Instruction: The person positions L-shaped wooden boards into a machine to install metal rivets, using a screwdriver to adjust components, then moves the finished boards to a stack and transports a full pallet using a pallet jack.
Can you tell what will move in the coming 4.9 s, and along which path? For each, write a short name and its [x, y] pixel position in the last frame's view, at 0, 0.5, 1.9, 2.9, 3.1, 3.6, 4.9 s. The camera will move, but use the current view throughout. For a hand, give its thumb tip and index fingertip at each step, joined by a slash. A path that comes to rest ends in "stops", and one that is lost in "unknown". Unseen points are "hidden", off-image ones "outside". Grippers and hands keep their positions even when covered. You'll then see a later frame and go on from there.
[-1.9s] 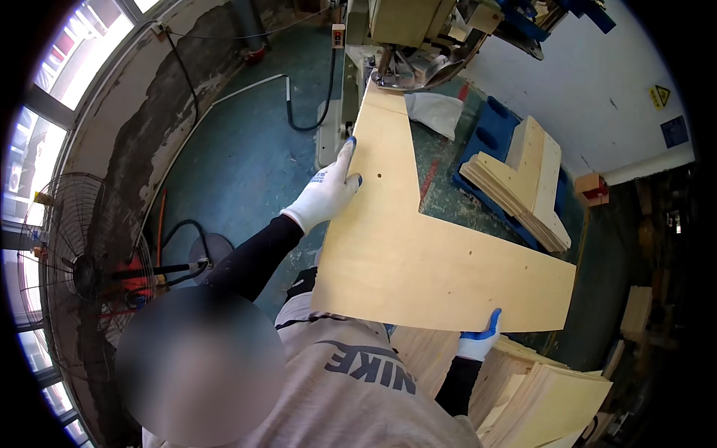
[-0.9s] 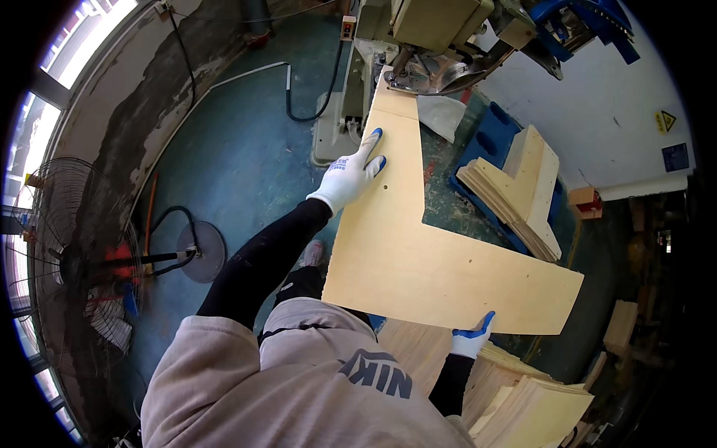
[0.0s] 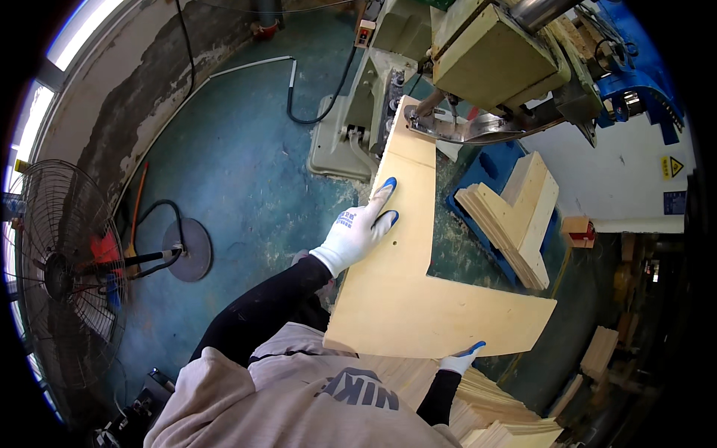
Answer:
L-shaped plywood board: [417, 305] [413, 314] [403, 247] [423, 222] [424, 215] [423, 214] [419, 222]
left hand: [393, 217]/[388, 183] [394, 200]/[388, 167] [344, 180]/[335, 140] [366, 158]/[355, 125] [372, 151]/[358, 119] [367, 149]/[355, 119] [356, 166]/[339, 131]
right hand: [487, 342]/[476, 327] [485, 361]/[481, 344] [486, 311]/[482, 294] [500, 287]/[493, 271] [502, 281]/[496, 267] [503, 281]/[495, 268] [508, 268]/[500, 254]

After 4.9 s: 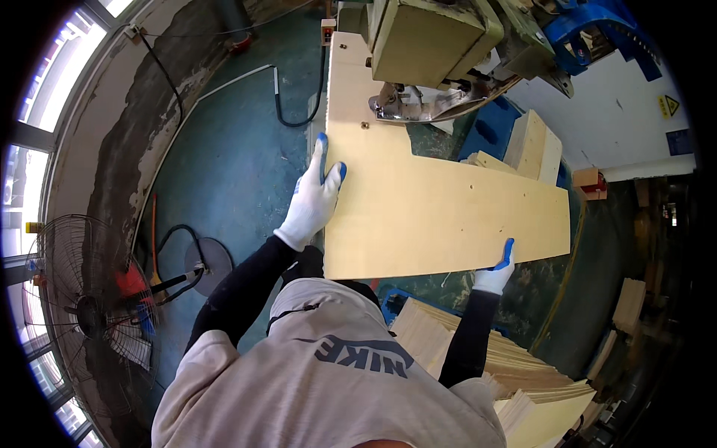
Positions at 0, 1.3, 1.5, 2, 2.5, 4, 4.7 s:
L-shaped plywood board: [412, 207] [326, 142] [323, 144] [324, 145] [255, 170] [254, 145] [199, 163]
left hand: [340, 167]/[320, 137] [254, 96]/[246, 80] [250, 100]/[241, 80] [247, 97]/[241, 80] [172, 138]/[170, 124] [178, 115]/[173, 100] [113, 160]/[110, 148]
right hand: [511, 239]/[503, 226] [443, 196]/[441, 185] [439, 196]/[440, 186] [464, 206]/[457, 191] [429, 227]/[422, 210] [423, 197]/[419, 185] [409, 198]/[404, 185]

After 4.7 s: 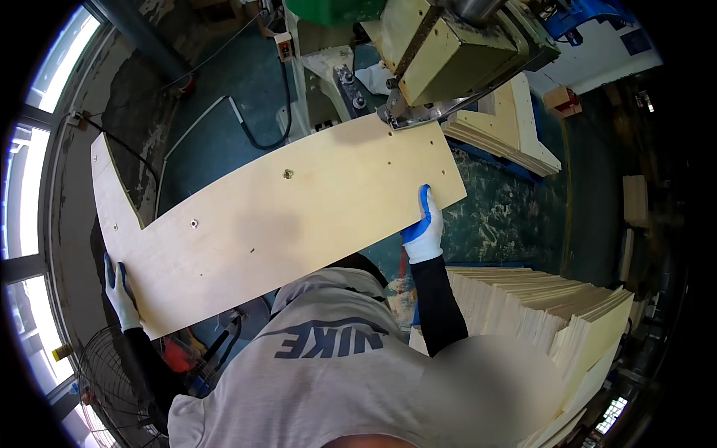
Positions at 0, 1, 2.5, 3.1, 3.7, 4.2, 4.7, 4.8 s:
L-shaped plywood board: [218, 235] [222, 230] [202, 194] [183, 224] [183, 218] [184, 207] stops
left hand: [118, 265]/[108, 254] [129, 253]/[118, 244] [93, 207]/[87, 198] [95, 233]/[91, 226] [103, 242]/[97, 237] [106, 230]/[100, 226] stops
right hand: [431, 190]/[420, 177] [428, 187]/[423, 176] [439, 186]/[425, 173] [419, 204]/[405, 189] [409, 169]/[400, 160] [406, 172]/[404, 167] [387, 183]/[387, 177] [389, 182]/[389, 176]

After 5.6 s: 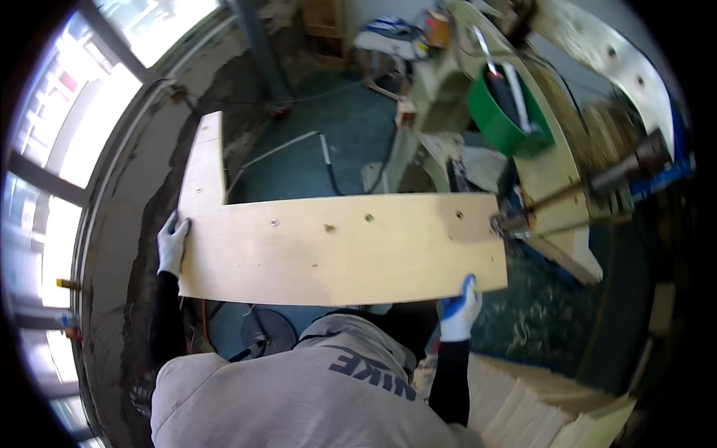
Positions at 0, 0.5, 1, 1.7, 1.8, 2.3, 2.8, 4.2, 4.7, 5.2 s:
L-shaped plywood board: [286, 246] [271, 251] [293, 250] [293, 235] [297, 232] [289, 234] [289, 233] [303, 251] [297, 244] [300, 242]
left hand: [187, 221]/[177, 212] [188, 232]/[176, 223] [179, 237]/[171, 228] [177, 234]/[170, 225] [178, 232]/[170, 224] [178, 227]/[170, 220] [183, 227]/[175, 220] [191, 236]/[180, 229] [194, 243]/[184, 234] [191, 244]/[181, 237]
right hand: [473, 276]/[465, 270] [479, 273]/[474, 263] [472, 272]/[469, 270] [472, 245]/[465, 246] [474, 244]/[468, 242] [465, 249]/[461, 247] [463, 252]/[457, 250] [331, 231]/[329, 221] [445, 176]/[452, 166] [557, 61]/[553, 38]

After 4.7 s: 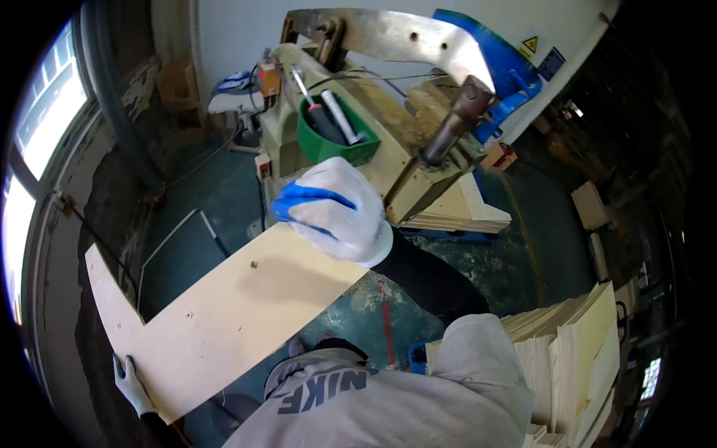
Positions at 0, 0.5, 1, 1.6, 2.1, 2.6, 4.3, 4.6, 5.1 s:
L-shaped plywood board: [215, 323] [216, 319] [202, 328] [195, 326] [186, 332] [185, 334] [200, 317] [193, 321] [202, 313]
red and black screwdriver: [318, 114] [318, 114] [395, 195] [452, 264] [432, 237] [413, 235] [320, 122] stops
left hand: [128, 354]/[117, 349] [127, 356]/[115, 353] [115, 364]/[105, 359] [113, 350]/[108, 348] [110, 346]/[108, 348] [110, 345]/[108, 348] [112, 337]/[113, 340] [109, 338]/[110, 340] [104, 337]/[105, 340]
right hand: [292, 217]/[291, 207] [358, 75]/[353, 55] [312, 73]/[314, 60] [469, 281]/[462, 258] [445, 239]/[457, 214] [415, 239]/[431, 208] [361, 208]/[367, 193] [379, 285]/[376, 285] [358, 260]/[354, 261]

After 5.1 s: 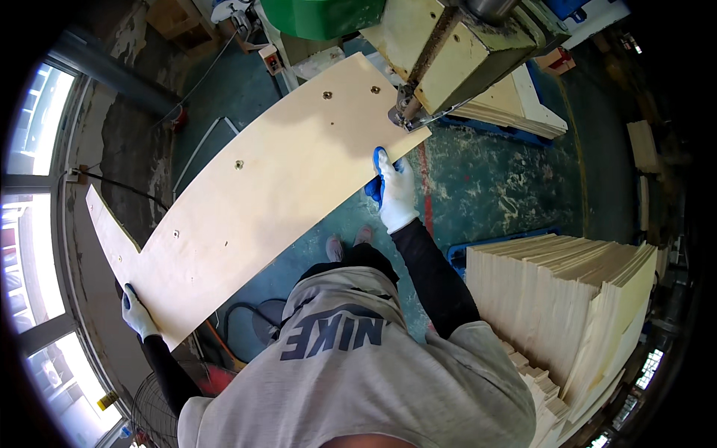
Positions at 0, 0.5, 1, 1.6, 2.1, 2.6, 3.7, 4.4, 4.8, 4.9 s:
L-shaped plywood board: [204, 237] [206, 246] [205, 226] [201, 229] [199, 234] [202, 234] [223, 289] [471, 205] [518, 132] [517, 116]
left hand: [127, 286]/[130, 286] [130, 287]/[133, 288] [121, 264]/[123, 266] [118, 260]/[120, 259] [120, 262]/[124, 265] [121, 262]/[123, 261] [136, 298]/[142, 313] [404, 218]/[397, 225] [481, 135]/[470, 124] [489, 112]/[476, 100]
right hand: [380, 153]/[376, 155] [381, 167]/[379, 166] [385, 166]/[379, 171] [382, 180]/[377, 187] [381, 181]/[376, 189] [378, 186]/[375, 192] [422, 242]/[418, 223] [495, 210]/[505, 198] [531, 141]/[533, 132] [534, 123]/[534, 113]

